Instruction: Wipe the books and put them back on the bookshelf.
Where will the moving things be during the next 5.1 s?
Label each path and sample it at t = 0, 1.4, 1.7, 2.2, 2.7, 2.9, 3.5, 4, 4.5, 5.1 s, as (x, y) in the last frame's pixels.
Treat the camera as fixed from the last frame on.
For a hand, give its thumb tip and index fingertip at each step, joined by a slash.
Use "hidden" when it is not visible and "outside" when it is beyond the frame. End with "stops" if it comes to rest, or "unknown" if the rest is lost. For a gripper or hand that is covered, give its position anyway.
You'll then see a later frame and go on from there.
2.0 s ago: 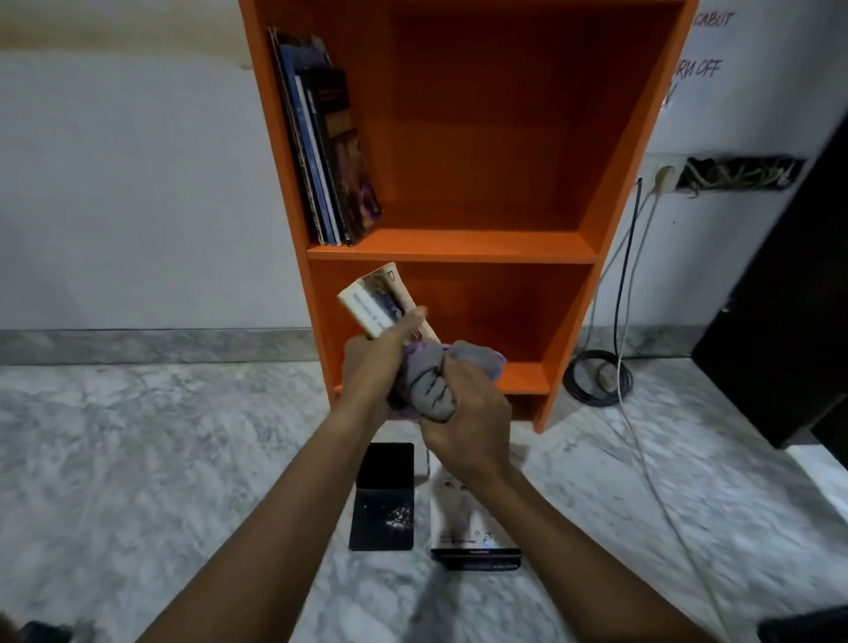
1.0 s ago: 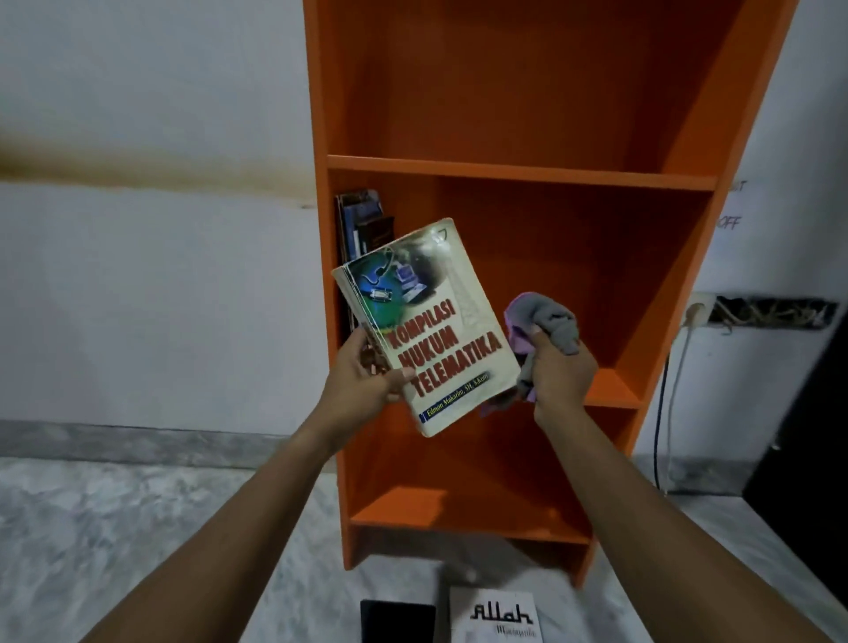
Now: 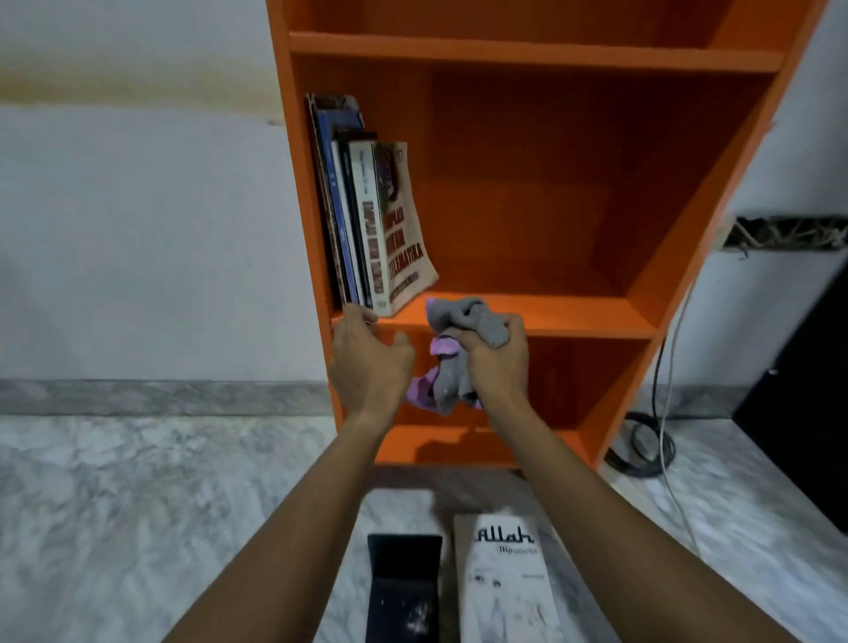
gray and purple cloth: (454, 347) (494, 547) (595, 502) (480, 545) (529, 636) (513, 623) (482, 487) (545, 485) (534, 478) (519, 423)
white Allah book: (506, 583) (555, 596) (578, 630) (541, 584) (510, 521) (521, 488) (505, 586) (484, 549) (474, 491) (451, 487)
left hand: (400, 331)/(376, 320) outside/(512, 606) outside/(531, 592) (496, 627)/(504, 581) (461, 571)/(463, 513) (465, 541)/(450, 480) (450, 475)/(486, 468) (414, 457)/(450, 452) (434, 457)/(386, 444) (436, 453)/(460, 418)
right hand: (451, 334)/(479, 329) (494, 580)/(486, 543) (593, 507)/(600, 499) (488, 577)/(471, 558) (569, 513)/(532, 509) (542, 501)/(539, 477) (462, 529)/(461, 468) (538, 473)/(519, 477) (498, 505)/(506, 481) (489, 447)/(501, 419)

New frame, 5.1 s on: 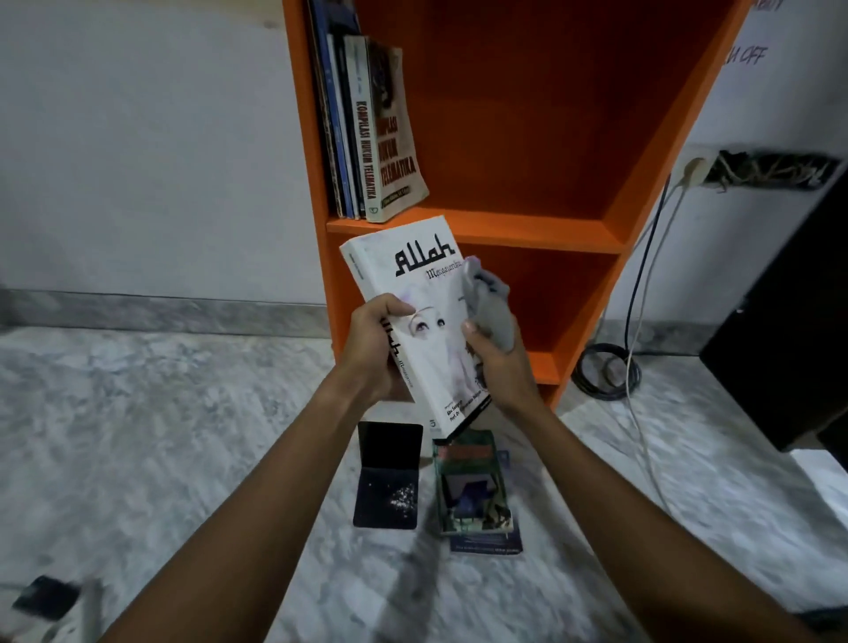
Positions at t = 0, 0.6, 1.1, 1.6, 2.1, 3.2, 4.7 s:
gray and purple cloth: (488, 305) (537, 137) (429, 218) (430, 229) (451, 225) (491, 479) (508, 466)
white Allah book: (421, 325) (451, 155) (392, 111) (398, 118) (397, 127) hidden (397, 130)
green book: (472, 484) (472, 484) (472, 484) (472, 484) (472, 484) (469, 460) (466, 370)
left hand: (413, 315)/(436, 293) (411, 167)/(400, 170) (393, 158)/(383, 164) (401, 160)/(378, 161) (404, 203)/(382, 205) (461, 506)/(453, 499) (440, 395)/(440, 366)
right hand: (460, 322)/(473, 304) (500, 151)/(512, 142) (415, 177)/(419, 176) (410, 178)/(420, 178) (442, 182)/(453, 180) (484, 494)/(482, 495) (519, 422)/(505, 415)

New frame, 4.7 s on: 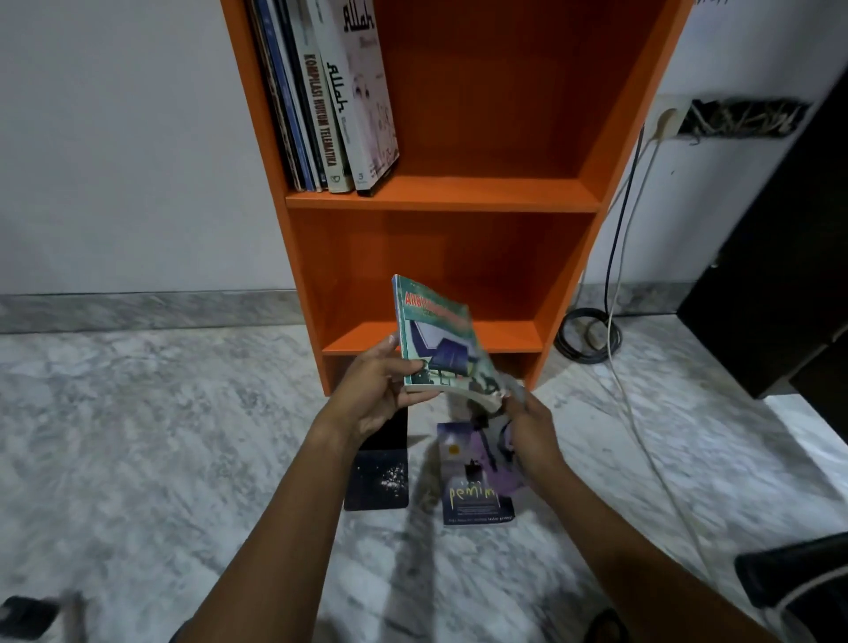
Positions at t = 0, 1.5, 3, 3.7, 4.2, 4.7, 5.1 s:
gray and purple cloth: (496, 437) (448, 347) (489, 302) (497, 113) (411, 149) (483, 301) (501, 468)
green book: (443, 342) (400, 368) (426, 304) (414, 61) (371, 74) (380, 103) (380, 103)
blue Sang Pemimpi book: (470, 477) (470, 477) (470, 477) (470, 477) (470, 477) (470, 477) (474, 455)
left hand: (420, 372)/(419, 341) (389, 326)/(422, 329) (414, 291)/(444, 291) (415, 117)/(408, 91) (382, 151)/(361, 147) (427, 321)/(417, 310) (461, 502)/(447, 495)
right hand: (504, 392)/(489, 386) (400, 375)/(387, 352) (468, 302)/(474, 282) (467, 112)/(483, 106) (387, 153)/(396, 148) (489, 270)/(497, 270) (500, 450)/(503, 461)

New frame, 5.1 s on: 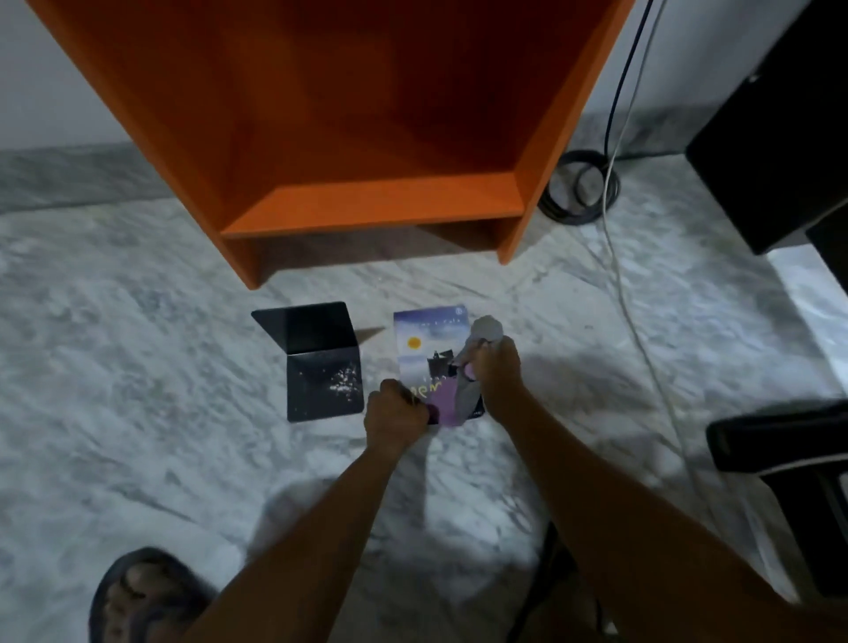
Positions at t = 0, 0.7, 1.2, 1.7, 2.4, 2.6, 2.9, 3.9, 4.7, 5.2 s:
gray and purple cloth: (469, 365) (417, 329) (500, 243) (317, 262) (389, 205) (346, 229) (480, 144) (353, 120) (425, 294) (262, 81)
blue Sang Pemimpi book: (435, 361) (439, 327) (436, 448) hidden hidden hidden hidden hidden hidden hidden
left hand: (423, 407)/(407, 398) (418, 373)/(428, 337) (415, 395)/(445, 317) (333, 327)/(350, 257) (366, 314)/(382, 225) (355, 299)/(367, 228) (382, 338)/(415, 235) (295, 179)/(382, 192) outside/(213, 26) outside
right hand: (469, 345)/(472, 355) (410, 352)/(417, 317) (496, 244)/(495, 248) (326, 312)/(302, 278) (354, 237)/(337, 193) (339, 272)/(322, 224) (461, 166)/(455, 138) (302, 159)/(325, 125) (370, 186)/(372, 181) (267, 214)/(185, 60)

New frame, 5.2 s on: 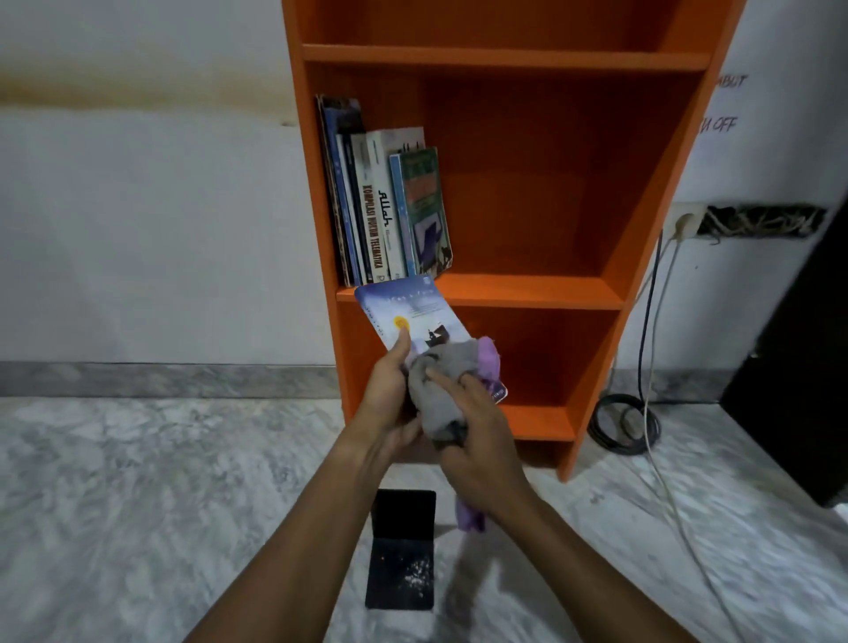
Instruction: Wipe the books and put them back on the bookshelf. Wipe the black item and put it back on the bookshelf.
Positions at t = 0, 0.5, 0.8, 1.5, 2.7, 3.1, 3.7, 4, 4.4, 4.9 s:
gray and purple cloth: (448, 378) (531, 266) (552, 205) (453, 286) (522, 544) (536, 466) (506, 429) (494, 475) (495, 549) (521, 423)
blue Sang Pemimpi book: (421, 331) (459, 260) (473, 192) (419, 201) (428, 234) stops
black metal bookend: hidden hidden hidden hidden (446, 484) (456, 483) (454, 495) (454, 471) (445, 464) (451, 485)
left hand: (415, 322)/(456, 347) (445, 254)/(461, 267) (448, 237)/(448, 206) (420, 252)/(399, 256) (409, 459)/(404, 471) (445, 468)/(467, 484) (468, 447)/(486, 485) (450, 442)/(469, 470) (429, 445)/(448, 464) (466, 438)/(498, 479)
right hand: (436, 428)/(423, 370) (502, 269)/(502, 262) (522, 205)/(536, 202) (427, 261)/(431, 255) (513, 499)/(512, 504) (533, 455)/(509, 423) (478, 485)/(469, 431) (492, 525)/(475, 512) (483, 483)/(497, 491) (482, 460)/(477, 413)

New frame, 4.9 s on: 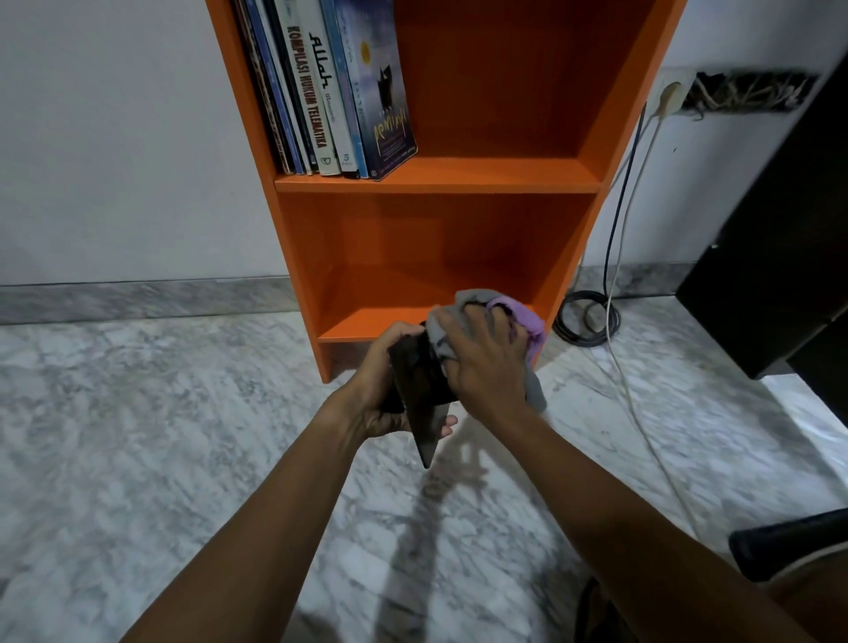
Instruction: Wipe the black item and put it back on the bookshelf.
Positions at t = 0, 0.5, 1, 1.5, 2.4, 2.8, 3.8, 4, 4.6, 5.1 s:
gray and purple cloth: (490, 318) (529, 344) (468, 356) (400, 350) (374, 351) (439, 334) (465, 306) (421, 350) (361, 297) (448, 304)
black metal bookend: (419, 382) (437, 376) (424, 360) (432, 333) (425, 339) (421, 342) (401, 314) (373, 318) (379, 316) (385, 314)
left hand: (433, 334)/(467, 373) (430, 341)/(457, 381) (413, 334)/(448, 356) (391, 330)/(419, 334) unknown
right hand: (451, 357)/(445, 311) (551, 308)/(550, 329) (464, 385)/(443, 364) (388, 340)/(376, 338) (366, 360)/(358, 347) (447, 348)/(435, 318) (470, 308)/(462, 287) (408, 352)/(418, 319) (359, 321)/(342, 272) (452, 290)/(439, 321)

